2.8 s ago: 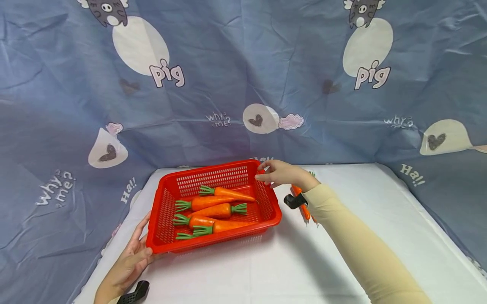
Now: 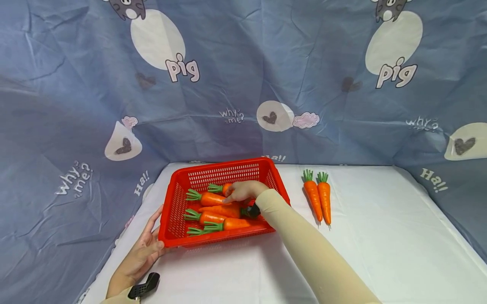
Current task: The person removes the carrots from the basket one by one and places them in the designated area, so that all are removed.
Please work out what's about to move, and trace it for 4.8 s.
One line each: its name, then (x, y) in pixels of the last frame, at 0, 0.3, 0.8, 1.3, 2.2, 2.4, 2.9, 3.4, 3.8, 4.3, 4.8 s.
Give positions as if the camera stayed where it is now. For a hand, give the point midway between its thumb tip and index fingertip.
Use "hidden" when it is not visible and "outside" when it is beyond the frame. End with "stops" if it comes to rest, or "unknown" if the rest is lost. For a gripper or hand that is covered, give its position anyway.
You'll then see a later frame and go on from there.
orange toy carrot with green top: (217, 200) (217, 200) (217, 200) (218, 200) (227, 192) (229, 191) (234, 188) (239, 185) (241, 182) (246, 179) (251, 178)
right hand: (219, 200) (219, 200) (218, 199) (219, 199) (228, 194) (231, 193) (235, 190) (240, 187) (244, 185) (248, 185) (250, 185)

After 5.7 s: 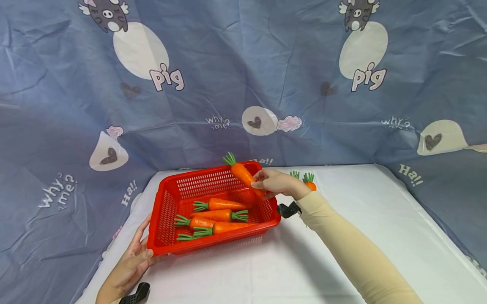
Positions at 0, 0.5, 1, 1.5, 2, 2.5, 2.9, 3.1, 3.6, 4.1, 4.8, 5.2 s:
orange toy carrot with green top: (246, 177) (252, 177) (261, 175) (270, 175) (283, 176) (295, 177) (304, 180) (309, 180) (317, 180) (321, 184) (329, 190) (330, 192)
right hand: (247, 184) (252, 184) (260, 183) (268, 183) (278, 184) (288, 186) (296, 188) (301, 188) (309, 189) (316, 193) (324, 199) (325, 203)

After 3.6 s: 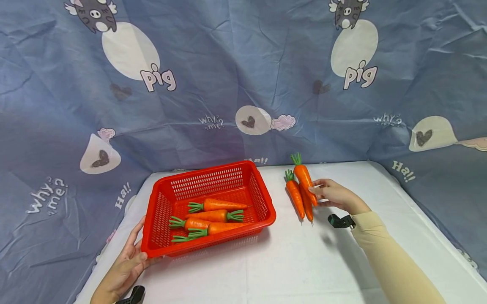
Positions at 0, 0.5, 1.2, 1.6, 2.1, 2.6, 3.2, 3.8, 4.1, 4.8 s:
orange toy carrot with green top: (305, 180) (310, 183) (318, 189) (319, 191) (318, 195) (317, 196) (314, 195) (313, 195) (313, 195) (308, 188)
right hand: (303, 188) (310, 191) (318, 197) (320, 201) (320, 203) (319, 204) (317, 202) (318, 202) (318, 202) (306, 182)

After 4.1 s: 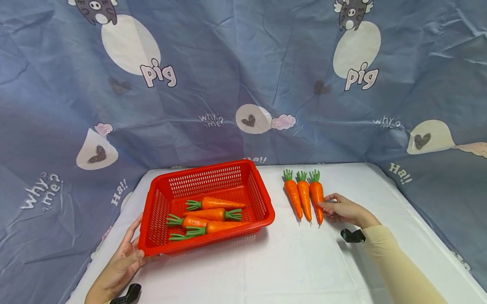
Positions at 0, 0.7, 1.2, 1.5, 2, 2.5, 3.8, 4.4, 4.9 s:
right hand: (316, 202) (305, 183) (271, 174) (255, 173) (233, 180) (218, 183) (214, 199) (215, 203) (216, 204)

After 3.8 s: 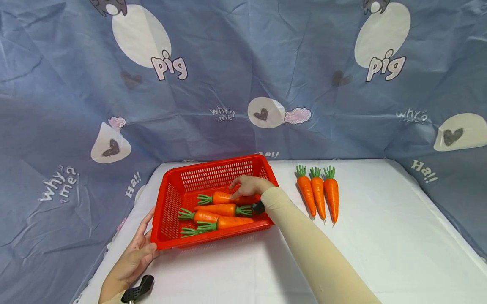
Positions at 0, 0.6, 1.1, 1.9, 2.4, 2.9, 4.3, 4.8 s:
orange toy carrot with green top: (224, 198) (225, 198) (226, 198) (227, 198) (227, 194) (229, 191) (256, 173) (273, 169)
right hand: (225, 195) (226, 198) (227, 200) (227, 199) (226, 195) (226, 191) (253, 174) (271, 168)

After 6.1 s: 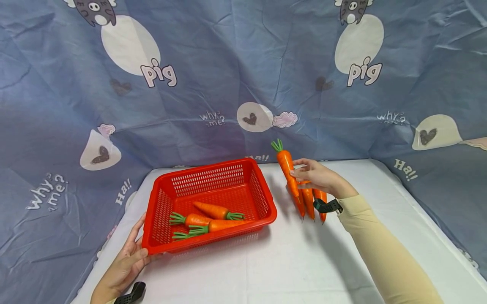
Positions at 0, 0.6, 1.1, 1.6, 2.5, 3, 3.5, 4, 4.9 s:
orange toy carrot with green top: (288, 168) (302, 171) (311, 176) (321, 179) (334, 188) (336, 192) (335, 196) stops
right hand: (285, 169) (299, 172) (309, 176) (319, 180) (331, 189) (333, 193) (332, 197) (332, 197) (328, 200)

